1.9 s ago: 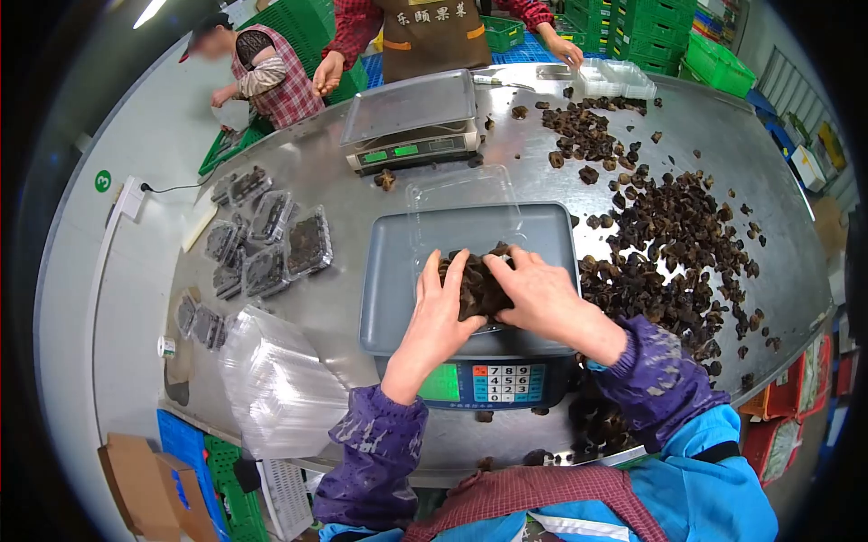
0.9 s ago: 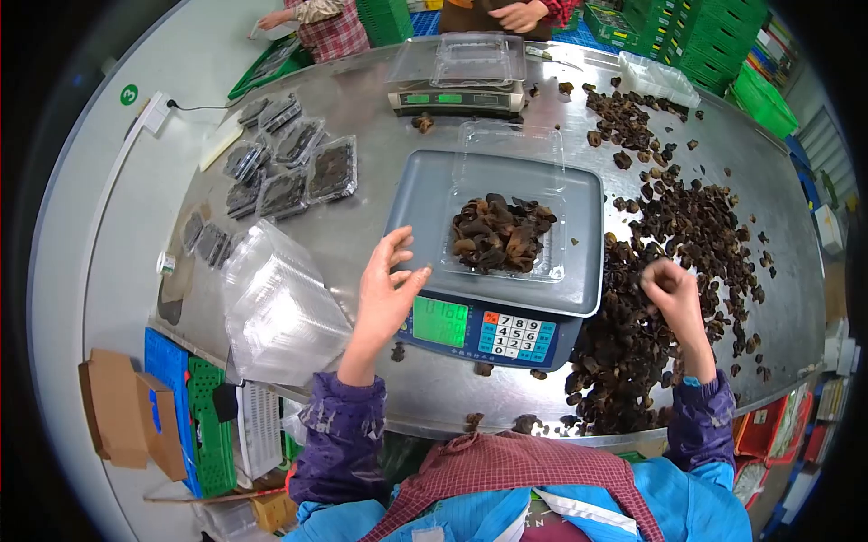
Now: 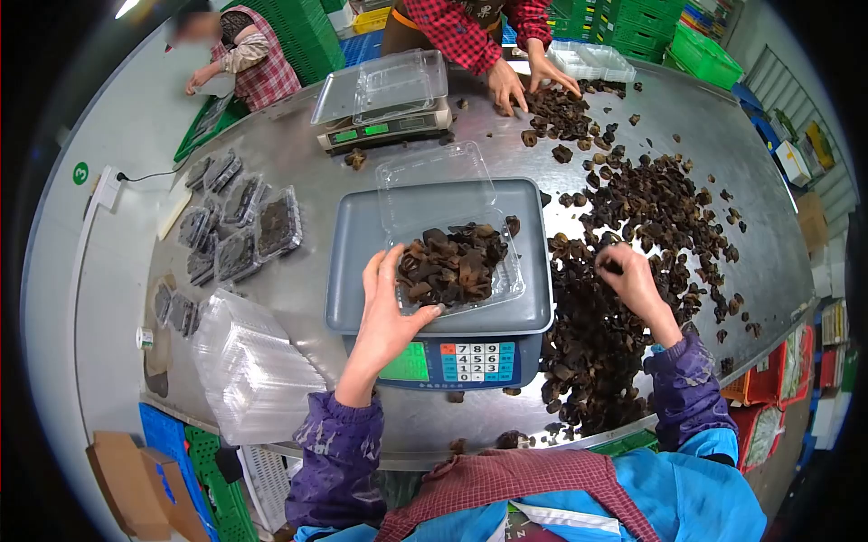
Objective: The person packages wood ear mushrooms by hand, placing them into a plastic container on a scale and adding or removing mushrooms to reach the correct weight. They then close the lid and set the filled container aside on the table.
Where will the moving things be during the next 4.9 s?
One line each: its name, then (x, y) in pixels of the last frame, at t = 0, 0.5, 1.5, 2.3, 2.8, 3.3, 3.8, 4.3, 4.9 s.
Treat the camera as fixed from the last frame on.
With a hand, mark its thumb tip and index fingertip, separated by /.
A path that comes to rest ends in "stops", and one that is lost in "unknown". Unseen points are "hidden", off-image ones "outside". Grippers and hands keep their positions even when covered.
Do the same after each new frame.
clear plastic clamshell container: (452, 244) (450, 244) (450, 244) (459, 261) (456, 259) (243, 230) hidden hidden hidden
handful of wood ear mushrooms: (452, 266) (455, 267) (455, 267) (458, 257) (454, 257) (242, 233) hidden hidden hidden
left hand: (433, 309)/(399, 246) (411, 319)/(377, 261) (376, 307)/(346, 264) (373, 242)/(392, 233) (400, 294)/(396, 266) (227, 289)/(206, 269) (246, 430)/(240, 420) (197, 413)/(194, 406) (423, 337)/(434, 316)
right hand: (602, 274)/(601, 257) (522, 222)/(518, 215) (604, 298)/(615, 295) (543, 271)/(535, 267) (519, 299)/(522, 278) (519, 351)/(506, 331) (589, 369)/(587, 351) (533, 297)/(537, 262) (588, 418)/(584, 396)

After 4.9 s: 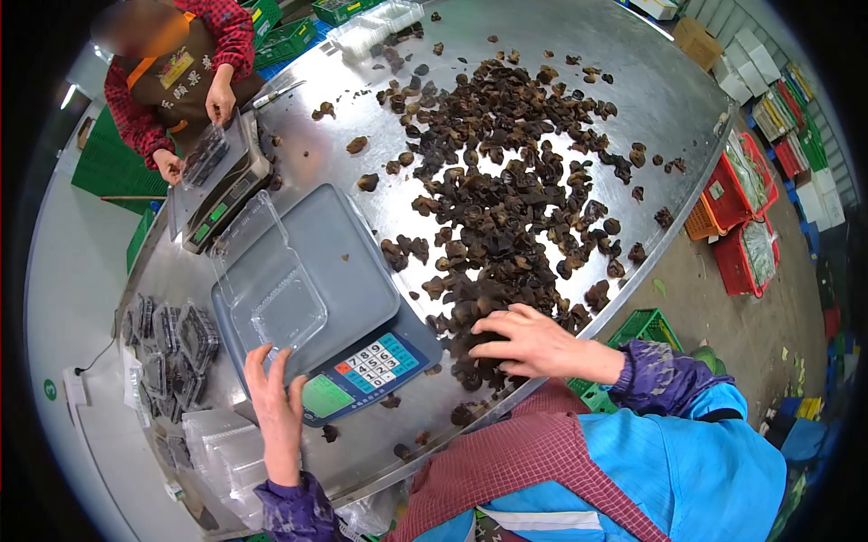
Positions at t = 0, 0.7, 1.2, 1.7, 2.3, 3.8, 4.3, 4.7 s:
clear plastic clamshell container: (271, 278) (268, 283) (268, 283) (271, 282) (264, 287) (264, 287) (256, 291) (257, 291)
handful of wood ear mushrooms: hidden (497, 313) (307, 312) (285, 305) (276, 305) stops
left hand: (296, 376)/(287, 357) (496, 337)/(484, 282) (304, 341)/(259, 299) (258, 345)/(233, 310) (330, 348)/(326, 329) (381, 427)/(377, 421) (236, 344)/(226, 329) (212, 336)/(197, 322)
right hand: (507, 364)/(482, 349) (511, 335)/(494, 281) (317, 332)/(265, 291) (310, 283)/(281, 263) (491, 268)/(478, 256) (382, 261)/(372, 248) (307, 284)/(282, 266) (345, 256)/(331, 245)

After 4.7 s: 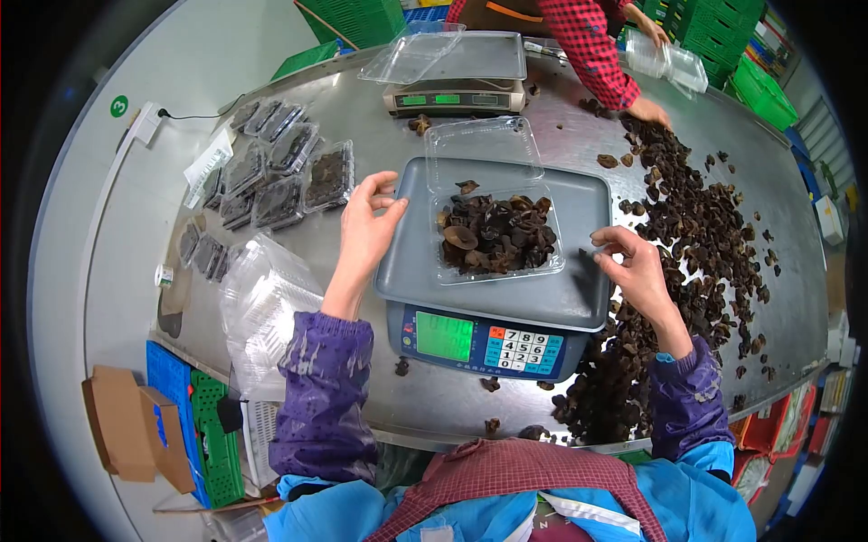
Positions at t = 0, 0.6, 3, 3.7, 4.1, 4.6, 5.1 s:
clear plastic clamshell container: (491, 209) (494, 230) (274, 190) stops
clear plastic clamshell container: hidden hidden hidden (454, 205) (454, 205) (454, 205) (479, 207)
handful of wood ear mushrooms: (496, 233) (495, 226) (274, 190) stops
handful of wood ear mushrooms: hidden hidden hidden hidden (646, 363) (591, 251) (493, 237)
left hand: (403, 203)/(393, 176) (424, 186)/(441, 179) (234, 337)/(226, 326) (607, 401)/(637, 339) (638, 378)/(657, 332) (585, 275)/(588, 195) (459, 252)/(461, 193)
right hand: (600, 258)/(596, 239) (587, 247)/(577, 246) (629, 342)/(639, 314) (689, 391)/(714, 341) (641, 386)/(663, 340) (591, 271)/(616, 203) (565, 224)/(566, 197)

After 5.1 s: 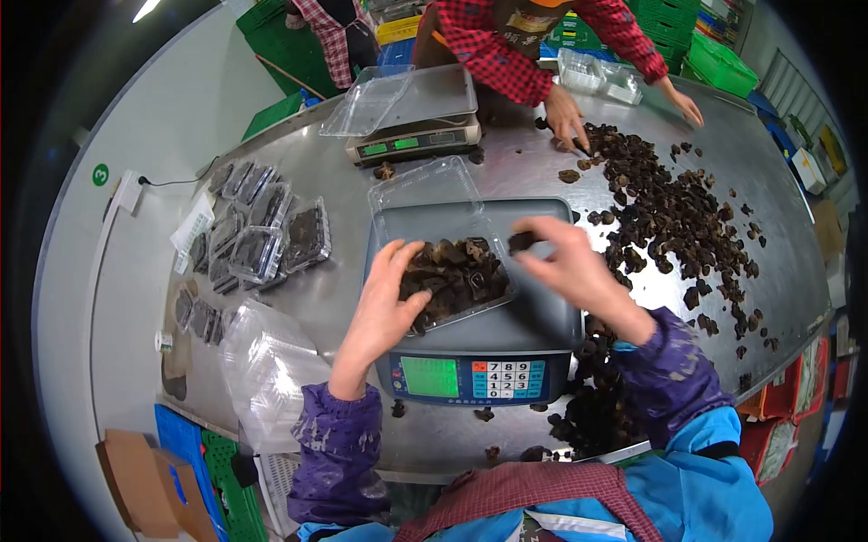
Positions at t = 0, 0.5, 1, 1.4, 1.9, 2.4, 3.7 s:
clear plastic clamshell container: (442, 251) (442, 256) (474, 259) (480, 259) (480, 259) (480, 259) (477, 296)
handful of wood ear mushrooms: (454, 280) (449, 278) (476, 287) (482, 284) (482, 284) (482, 284) (478, 292)
left hand: (425, 299)/(418, 244) (376, 256)/(373, 226) (435, 328)/(417, 282) (401, 335)/(388, 301) (394, 336)/(388, 310) (398, 309)/(391, 281) (434, 350)/(433, 297)
right hand: (521, 256)/(518, 230) (611, 344)/(607, 314) (517, 275)/(509, 259) (595, 279)/(595, 251) (617, 303)/(616, 286) (519, 288)/(512, 249) (544, 315)/(547, 301)

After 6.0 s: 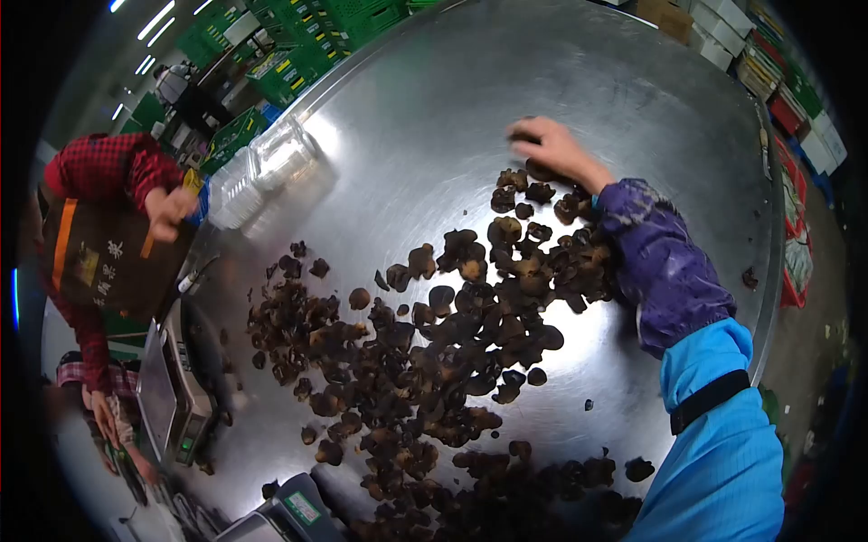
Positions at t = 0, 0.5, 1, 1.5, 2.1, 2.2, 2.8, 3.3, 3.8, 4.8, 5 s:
handful of wood ear mushrooms: hidden hidden hidden hidden (480, 523) (461, 537) outside outside outside stops

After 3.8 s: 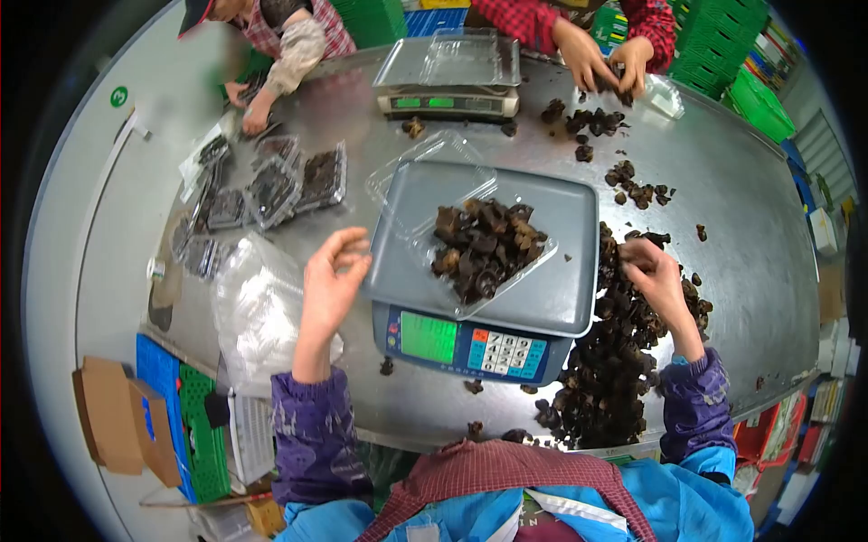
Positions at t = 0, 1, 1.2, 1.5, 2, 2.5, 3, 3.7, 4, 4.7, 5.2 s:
clear plastic clamshell container: (464, 228) (484, 215) (499, 245) (495, 248) (405, 169) (359, 113) (359, 113) hidden hidden hidden hidden
clear plastic clamshell container: hidden hidden hidden hidden hidden hidden hidden (439, 228) (458, 204) stops
handful of wood ear mushrooms: (486, 247) (486, 247) (498, 251) (495, 244) (406, 165) (359, 113) (359, 113) hidden hidden hidden hidden
handful of wood ear mushrooms: hidden hidden hidden hidden hidden hidden hidden hidden hidden (635, 372) (468, 232)
left hand: (369, 261)/(365, 231) (387, 149)/(408, 147) (389, 207)/(415, 196) (445, 296)/(445, 250) (345, 206)/(327, 181) (270, 342)/(261, 314) (253, 378)/(250, 367) (412, 318)/(419, 296) (534, 425)/(566, 376) (612, 383)/(641, 343) (457, 254)/(460, 194)
right hand: (626, 273)/(623, 248) (524, 231)/(523, 202) (575, 237)/(570, 222) (563, 277)/(562, 260) (546, 258)/(541, 240) (557, 423)/(548, 409) (649, 354)/(650, 345) (658, 400)/(668, 373) (668, 430)/(694, 389) (632, 394)/(646, 348) (489, 261)/(481, 197)

